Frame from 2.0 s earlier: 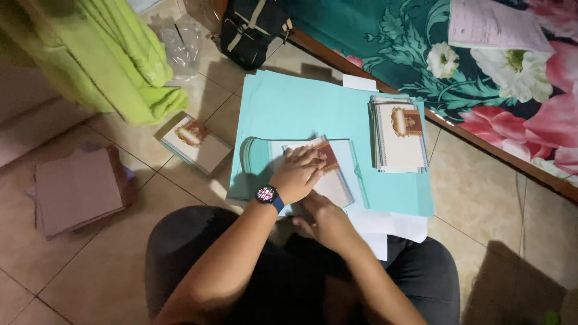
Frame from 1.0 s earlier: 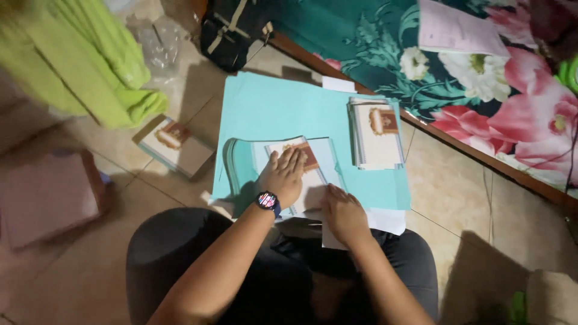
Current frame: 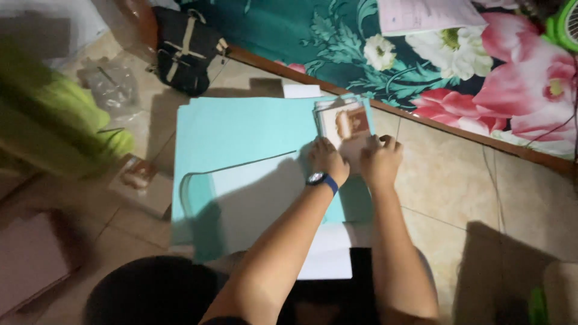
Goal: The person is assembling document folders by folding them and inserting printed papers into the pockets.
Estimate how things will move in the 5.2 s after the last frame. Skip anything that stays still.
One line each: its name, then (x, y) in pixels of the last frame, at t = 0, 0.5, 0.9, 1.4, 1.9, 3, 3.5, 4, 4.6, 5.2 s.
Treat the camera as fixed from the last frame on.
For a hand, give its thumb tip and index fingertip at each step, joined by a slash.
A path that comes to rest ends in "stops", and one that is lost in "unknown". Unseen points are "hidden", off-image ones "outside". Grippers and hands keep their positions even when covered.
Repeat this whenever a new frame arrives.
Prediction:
teal and cream folding card with brown emblem: (253, 200) (253, 200) (260, 198) (245, 203) (246, 202) (258, 198) (233, 214) (249, 207) (250, 200) (246, 204)
left hand: (346, 160)/(325, 139) (302, 179)/(302, 159) (277, 213)/(270, 186) (226, 186)/(222, 164) (251, 197)/(246, 174) (254, 199)/(260, 190) (225, 196)/(213, 166) (255, 196)/(251, 174) (246, 193)/(243, 170) (242, 197)/(236, 170)
right hand: (364, 153)/(372, 137) (353, 158)/(368, 150) (310, 199)/(322, 176) (265, 243)/(265, 228) (250, 183)/(250, 159) (287, 203)/(295, 183) (230, 259)/(247, 222) (253, 195)/(254, 168) (270, 207)/(277, 197) (258, 202)/(270, 191)

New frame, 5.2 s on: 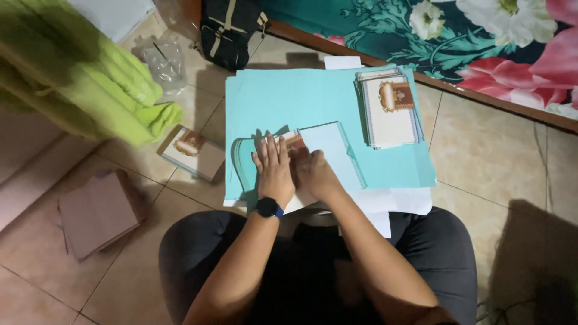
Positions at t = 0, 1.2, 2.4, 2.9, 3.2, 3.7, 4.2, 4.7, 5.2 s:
teal and cream folding card with brown emblem: (290, 169) (409, 135) stops
box covered with large teal sheets: (327, 132) (327, 132) (327, 132) (327, 132) (327, 132) (327, 132) (326, 83) (324, 124) (328, 131)
left hand: (286, 162)/(281, 137) (342, 197)/(328, 159) (328, 175)/(318, 148) (322, 140)/(313, 116) (322, 129)/(313, 107) (276, 117)/(269, 104) (261, 130)/(244, 133) (257, 184)/(243, 184) (248, 190)/(235, 181)
right hand: (300, 167)/(311, 159) (363, 173)/(346, 164) (334, 149)/(346, 134) (329, 119)/(340, 106) (328, 108)/(341, 99) (333, 116)/(347, 107) (344, 111)/(357, 98) (345, 156)/(357, 136) (344, 171)/(362, 150)

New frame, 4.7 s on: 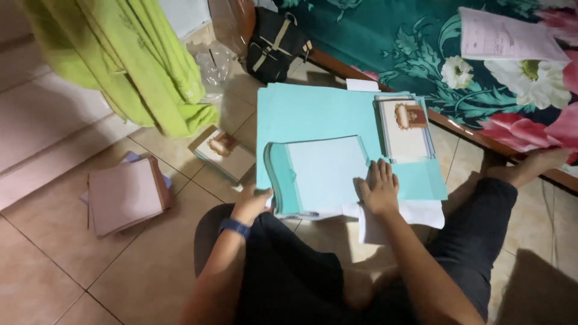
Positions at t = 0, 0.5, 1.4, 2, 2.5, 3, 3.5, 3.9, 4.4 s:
teal and cream folding card with brown emblem: (322, 175) (322, 175) (322, 175) (322, 175) (322, 175) (322, 175) (322, 175) (322, 175) (320, 197)
box covered with large teal sheets: (346, 144) (350, 151) (346, 161) (353, 170) stops
left hand: (274, 190)/(259, 188) (265, 194)/(253, 183) (277, 186)/(259, 172) (326, 196)/(326, 182) (342, 238)/(338, 194) (341, 237)/(338, 199) (342, 227)/(336, 196) (340, 225)/(331, 198) (337, 232)/(333, 204)
right hand: (360, 179)/(374, 163) (358, 192)/(377, 176) (418, 220)/(440, 225) (394, 220)/(399, 214) (377, 206)/(383, 200) (381, 212)/(383, 206) (376, 196)/(378, 194) (372, 211)/(393, 191) (368, 204)/(385, 201)

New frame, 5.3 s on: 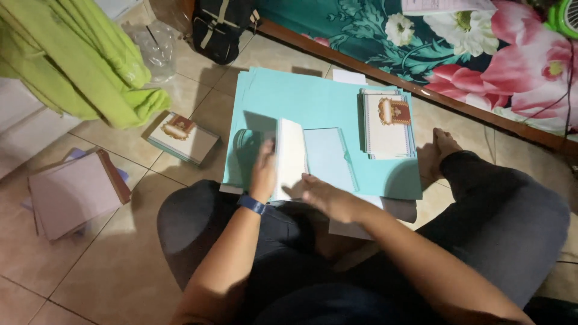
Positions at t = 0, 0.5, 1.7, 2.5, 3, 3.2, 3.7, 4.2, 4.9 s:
teal and cream folding card with brown emblem: (291, 160) (284, 166) (301, 178) (287, 173) (287, 172) (283, 173) (292, 171) (332, 147) (386, 125)
left hand: (272, 155)/(272, 144) (293, 169)/(292, 150) (294, 166)/(296, 161) (292, 173)/(293, 154) (309, 183)/(296, 159) (305, 181)/(294, 159) (313, 212)/(307, 182) (298, 160)/(294, 138) (321, 183)/(308, 162)
right hand: (299, 183)/(297, 183) (300, 170)/(300, 147) (322, 171)/(315, 161) (309, 184)/(310, 177) (306, 157)/(298, 137) (308, 175)/(301, 153) (328, 197)/(321, 183) (350, 157)/(349, 156) (398, 136)/(405, 131)

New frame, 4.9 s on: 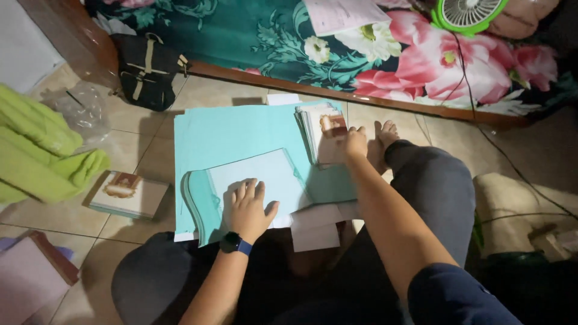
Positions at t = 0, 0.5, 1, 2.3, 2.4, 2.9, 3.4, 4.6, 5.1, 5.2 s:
teal and cream folding card with brown emblem: (250, 192) (251, 188) (241, 186) (237, 198) (238, 197) (244, 190) (234, 177) (219, 198) stops
left hand: (278, 202)/(263, 184) (283, 218)/(266, 188) (220, 178)/(231, 173) (250, 195)/(243, 176) (249, 193)/(247, 176) (253, 189)/(244, 179) (242, 206)/(244, 189) (234, 194)/(226, 175) (235, 192)/(224, 171) (231, 192)/(222, 169)
right hand: (344, 143)/(349, 136) (297, 195)/(309, 185) (254, 186)/(259, 196) (268, 241)/(269, 213) (257, 233)/(262, 200) (267, 197)/(269, 187) (241, 195)/(250, 189) (240, 190)/(236, 166) (250, 219)/(251, 194) (250, 207)/(255, 187)

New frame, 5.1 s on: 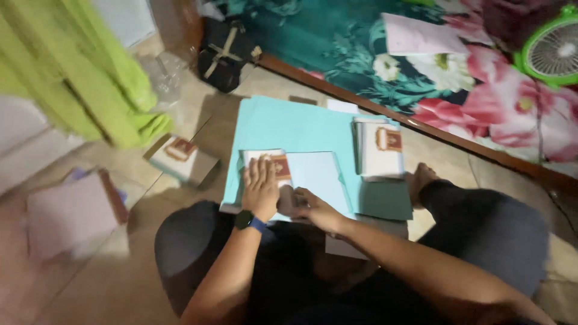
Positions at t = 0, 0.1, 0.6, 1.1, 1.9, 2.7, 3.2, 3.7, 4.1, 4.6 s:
teal and cream folding card with brown emblem: (268, 182) (267, 182) (285, 164) (379, 151) stops
teal and cream folding card with brown emblem: hidden hidden hidden (296, 184) (295, 185) (282, 186) stops
left hand: (276, 184)/(271, 163) (273, 183)/(269, 161) (285, 179)/(274, 155) (302, 198)/(296, 178) (311, 209)/(301, 189) (286, 197)/(291, 174) (291, 192)/(291, 175) (291, 192)/(288, 174) stops
right hand: (286, 211)/(290, 189) (289, 200)/(295, 184) (299, 191)/(306, 197) (394, 164)/(399, 160) (329, 181)/(342, 180) (298, 201)/(303, 192) (304, 199)/(301, 178) (292, 169)/(291, 149) (310, 226)/(303, 198) (298, 189)/(303, 186)

